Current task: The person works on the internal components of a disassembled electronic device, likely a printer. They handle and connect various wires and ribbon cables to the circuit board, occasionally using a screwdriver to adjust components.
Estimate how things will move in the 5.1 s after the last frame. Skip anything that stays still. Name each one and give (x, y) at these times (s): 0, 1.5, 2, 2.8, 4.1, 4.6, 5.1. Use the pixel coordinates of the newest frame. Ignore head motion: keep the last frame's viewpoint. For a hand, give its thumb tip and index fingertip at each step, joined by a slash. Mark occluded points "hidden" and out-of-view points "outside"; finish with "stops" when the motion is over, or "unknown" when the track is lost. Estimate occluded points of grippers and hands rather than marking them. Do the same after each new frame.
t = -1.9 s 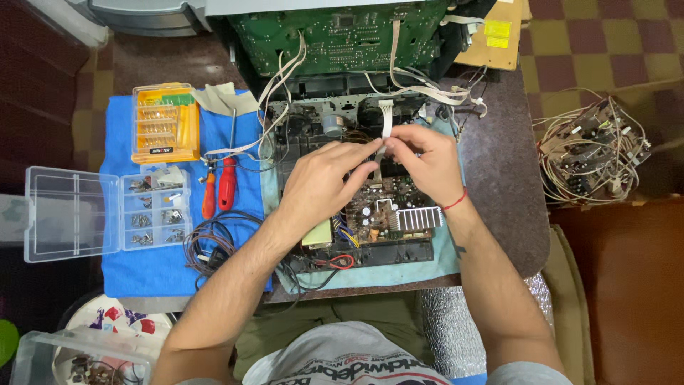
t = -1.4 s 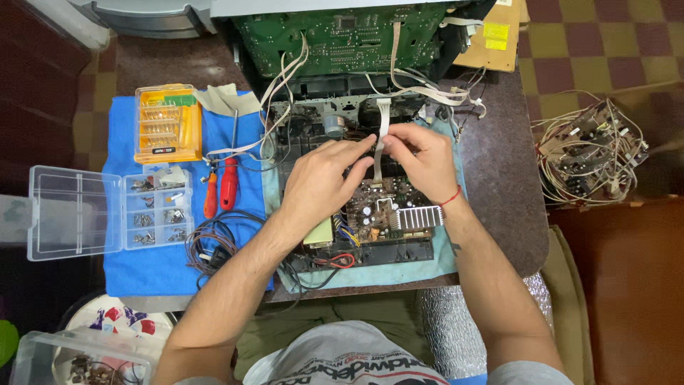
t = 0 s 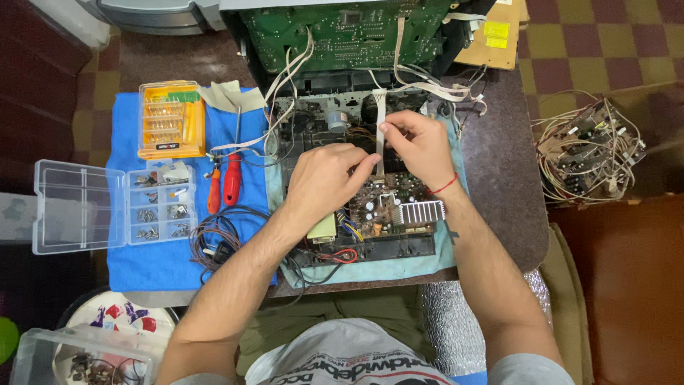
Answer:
white flat ribbon cable: (379, 134) (379, 168) (380, 169) (364, 158) (365, 167) (368, 162) (371, 159)
thin multicolored wire bundle with white plug: (361, 132) (367, 133) (369, 132) (372, 134) (371, 128) (374, 131) (374, 137)
left hand: (372, 156)/(365, 170) (360, 172)/(362, 173) (370, 173)/(373, 165) (353, 155)/(359, 127) (347, 161)/(350, 141) (357, 168)/(365, 162) (351, 172)/(363, 169)
right hand: (387, 125)/(382, 123) (394, 155)/(393, 152) (391, 155)/(387, 139) (387, 165)/(383, 148) (379, 154)/(382, 141) (384, 154)/(383, 140) (387, 172)/(384, 164)

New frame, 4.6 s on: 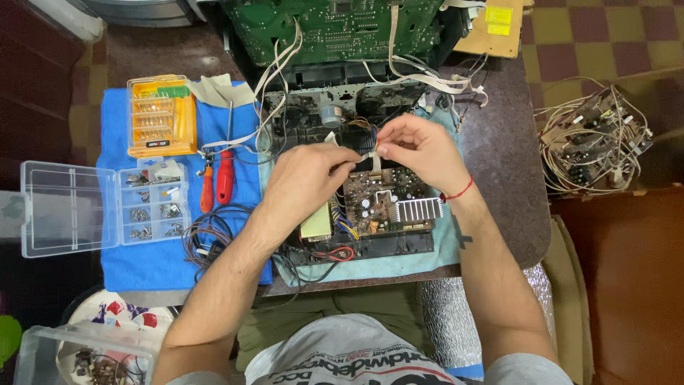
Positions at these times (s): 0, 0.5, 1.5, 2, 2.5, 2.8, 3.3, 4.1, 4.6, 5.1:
white flat ribbon cable: (362, 158) (366, 155) (368, 152) (372, 155) (376, 157) (377, 158) (377, 159) (378, 162) (379, 161) (364, 157)
left hand: (351, 165)/(359, 158) (345, 169)/(358, 166) (355, 172)/(368, 173) (367, 172)/(376, 162) (359, 161)/(369, 161) (370, 167)/(374, 159) (359, 160)/(360, 156) (364, 162)/(366, 160) (363, 157)/(368, 157) (348, 158)/(352, 168)
right hand: (379, 150)/(378, 135) (383, 168)/(380, 160) (388, 171)/(386, 165) (388, 168)/(385, 162) (387, 170)/(383, 160) (384, 166)/(381, 156) (390, 166)/(387, 158) (390, 170)/(384, 159) (393, 154)/(390, 151) (389, 142)/(385, 145)

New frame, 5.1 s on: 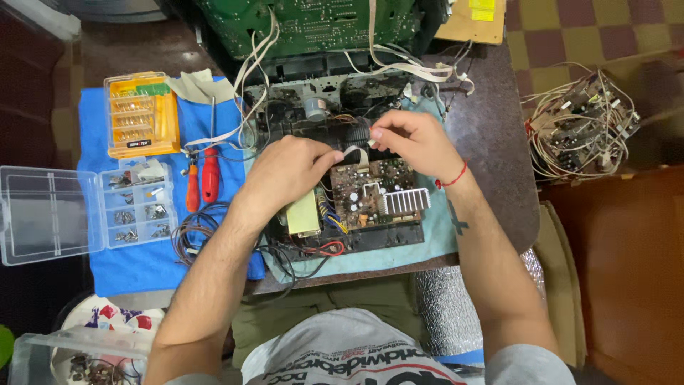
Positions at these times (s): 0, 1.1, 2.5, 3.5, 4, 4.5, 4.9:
white flat ribbon cable: (349, 150) (343, 141) (357, 159) (347, 163) (344, 148) (360, 145) (339, 135)
left hand: (333, 151)/(338, 162) (325, 131)/(335, 120) (344, 171)/(354, 133) (337, 150)/(343, 134) (330, 137)/(335, 126) (338, 135)/(352, 127) (338, 149)/(338, 118)
right hand: (374, 134)/(371, 137) (389, 140)/(385, 139) (372, 135)/(369, 134) (372, 129)/(371, 124) (356, 158)/(357, 152) (369, 157)/(362, 155) (378, 134)/(370, 131)

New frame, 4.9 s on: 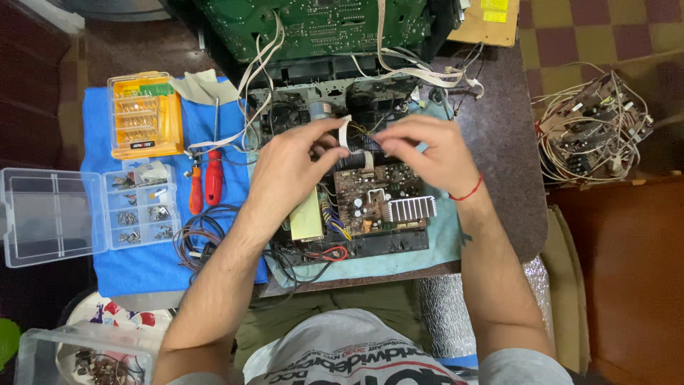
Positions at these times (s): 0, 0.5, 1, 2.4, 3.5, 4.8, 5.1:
white flat ribbon cable: (344, 140) (350, 147) (366, 163) (352, 154) (357, 160) (352, 162) (351, 161)
left hand: (343, 154)/(344, 123) (356, 156)/(348, 134) (354, 161)/(353, 152) (345, 142)/(346, 139) (356, 155)/(331, 164) (336, 160)/(324, 169) (336, 155)/(325, 160)
right hand: (384, 139)/(376, 137) (467, 92)/(439, 106) (444, 97)/(422, 114) (504, 102)/(450, 107) (425, 116)/(429, 114) (383, 147)/(381, 146) (381, 149)/(374, 150)

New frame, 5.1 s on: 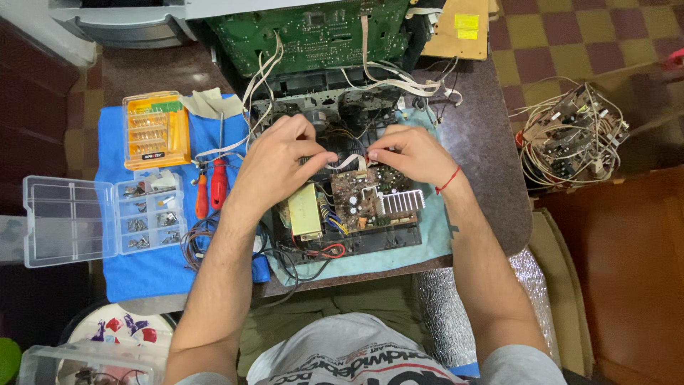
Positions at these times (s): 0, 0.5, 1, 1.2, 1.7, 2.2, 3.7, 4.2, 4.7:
white flat ribbon cable: (345, 163) (347, 164) (347, 164) (348, 164) (346, 165) (351, 167) (346, 171) (346, 171) (355, 180)
thin multicolored wire bundle with white plug: (352, 135) (348, 135) (353, 126) (356, 124) (357, 127) (367, 118) (337, 135) (331, 149) (342, 136)
left hand: (331, 154)/(322, 161) (334, 157)/(328, 165) (336, 158)/(332, 164) (339, 163)/(333, 166) (339, 176)/(337, 167) (369, 141)/(366, 144) (333, 151)/(340, 129) (337, 159)/(342, 149) (332, 159)/(342, 160)
right hand: (372, 152)/(366, 153) (368, 151)/(365, 144) (377, 125)/(372, 121) (379, 120)/(378, 119) (376, 136)/(375, 122) (374, 123)/(373, 115) (341, 153)/(335, 143) (345, 159)/(334, 153) (360, 190)/(349, 180)

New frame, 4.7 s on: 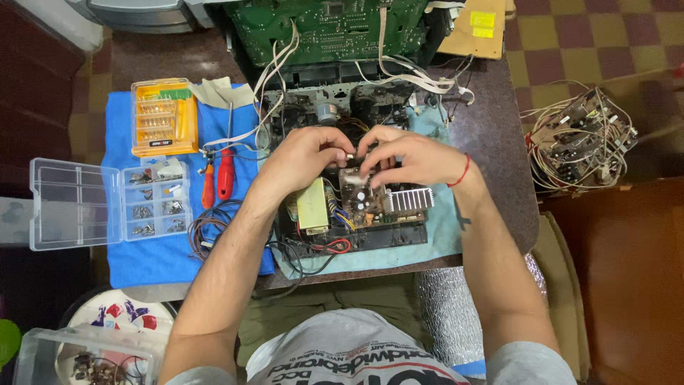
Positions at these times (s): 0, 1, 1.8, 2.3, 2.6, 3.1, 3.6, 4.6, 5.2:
white flat ribbon cable: (366, 174) (379, 129) (381, 130) (392, 134) (355, 177) (373, 164) stops
thin multicolored wire bundle with white plug: (355, 129) (359, 125) (358, 124) (362, 124) (376, 142) (381, 142) (386, 142) (367, 128) (374, 130)
left hand: (342, 152)/(353, 154) (350, 154)/(353, 155) (346, 164)/(342, 167) (353, 157)/(354, 158) (370, 138)/(372, 140) (384, 153)/(388, 142) (373, 144)/(377, 136) (341, 120)/(351, 110) (351, 135)/(357, 117)
right hand: (371, 184)/(360, 174) (375, 141)/(379, 142) (375, 141)/(381, 145) (377, 149)/(377, 150) (378, 166)/(375, 162) (393, 154)/(398, 136) (392, 157)/(393, 146) (398, 145)/(390, 135) (402, 126)/(399, 124)

